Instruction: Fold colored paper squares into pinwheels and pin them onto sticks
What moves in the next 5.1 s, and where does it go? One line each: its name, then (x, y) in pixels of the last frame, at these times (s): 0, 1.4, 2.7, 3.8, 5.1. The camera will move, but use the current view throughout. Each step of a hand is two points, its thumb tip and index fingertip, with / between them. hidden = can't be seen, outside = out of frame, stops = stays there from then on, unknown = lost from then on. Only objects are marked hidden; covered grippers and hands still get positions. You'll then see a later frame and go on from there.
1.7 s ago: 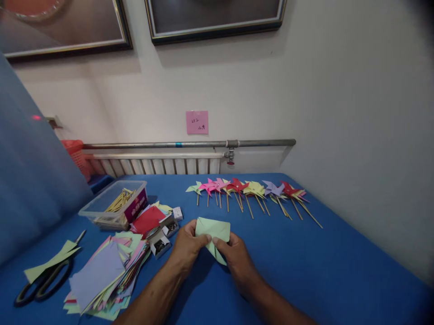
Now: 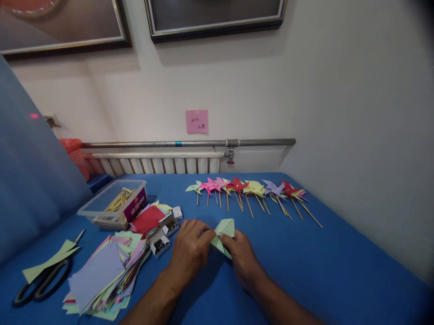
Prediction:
left hand: (208, 232)/(215, 236) (210, 235)/(217, 239) (213, 235)/(208, 238) (218, 233)/(206, 242) (217, 232)/(206, 242)
right hand: (214, 231)/(216, 233) (215, 230)/(216, 234) (213, 231)/(212, 231) (209, 236)/(207, 234) (215, 227)/(208, 231)

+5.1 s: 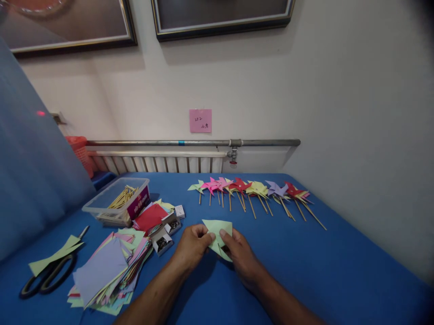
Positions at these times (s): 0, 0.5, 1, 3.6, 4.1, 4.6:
left hand: (220, 232)/(208, 241) (216, 227)/(205, 237) (213, 225)/(204, 236) (220, 228)/(209, 239) stops

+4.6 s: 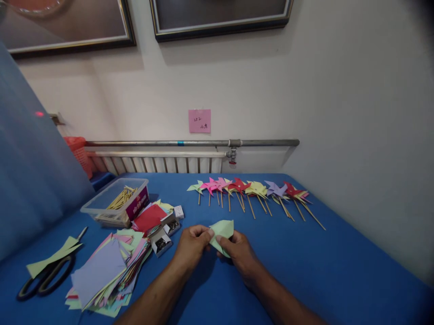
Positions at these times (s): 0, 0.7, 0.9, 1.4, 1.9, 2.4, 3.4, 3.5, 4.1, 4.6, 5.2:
light green paper pinwheel: (221, 235) (214, 237) (214, 238) (212, 247) (207, 237) (213, 235) stops
left hand: (219, 227)/(214, 238) (217, 236)/(212, 234) (210, 229)/(206, 228) (205, 251)/(214, 244) (208, 239)/(207, 227) (215, 235)/(210, 225) (214, 233)/(209, 224) (213, 234)/(209, 225) (213, 236)/(210, 227) (212, 236)/(209, 225) (215, 233)/(210, 227)
right hand: (212, 233)/(211, 236) (210, 239)/(209, 239) (210, 241)/(208, 242) (212, 253)/(209, 259) (215, 235)/(211, 239) (211, 233)/(211, 231) stops

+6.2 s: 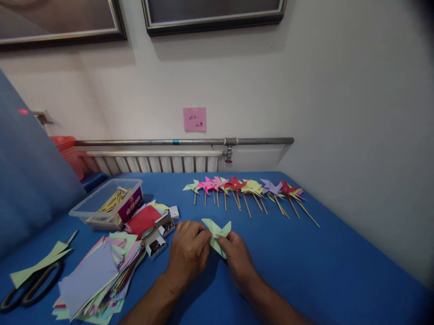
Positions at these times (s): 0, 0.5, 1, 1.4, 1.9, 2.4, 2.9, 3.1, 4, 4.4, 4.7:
left hand: (206, 233)/(211, 238) (206, 233)/(210, 239) (207, 233)/(212, 239) (205, 235)/(212, 239) (207, 235)/(214, 237) (209, 233)/(207, 235) (211, 231)/(207, 236) (192, 220)/(192, 228) (164, 226)/(166, 229) (162, 225)/(163, 230) (160, 226)/(162, 231)

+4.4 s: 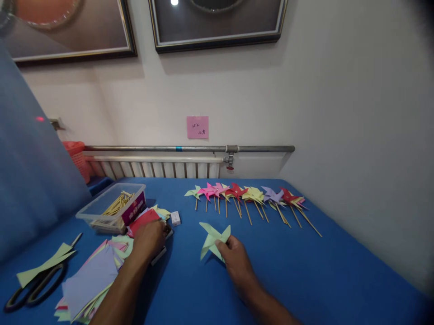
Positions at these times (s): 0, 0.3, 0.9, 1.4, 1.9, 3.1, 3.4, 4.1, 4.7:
left hand: (163, 230)/(163, 235) (161, 231)/(162, 236) (161, 222)/(161, 227) (160, 223)/(163, 227) (182, 225)/(183, 231) (184, 244)/(186, 247) (200, 238)/(201, 246) (211, 242)/(211, 246) (210, 242)/(211, 247)

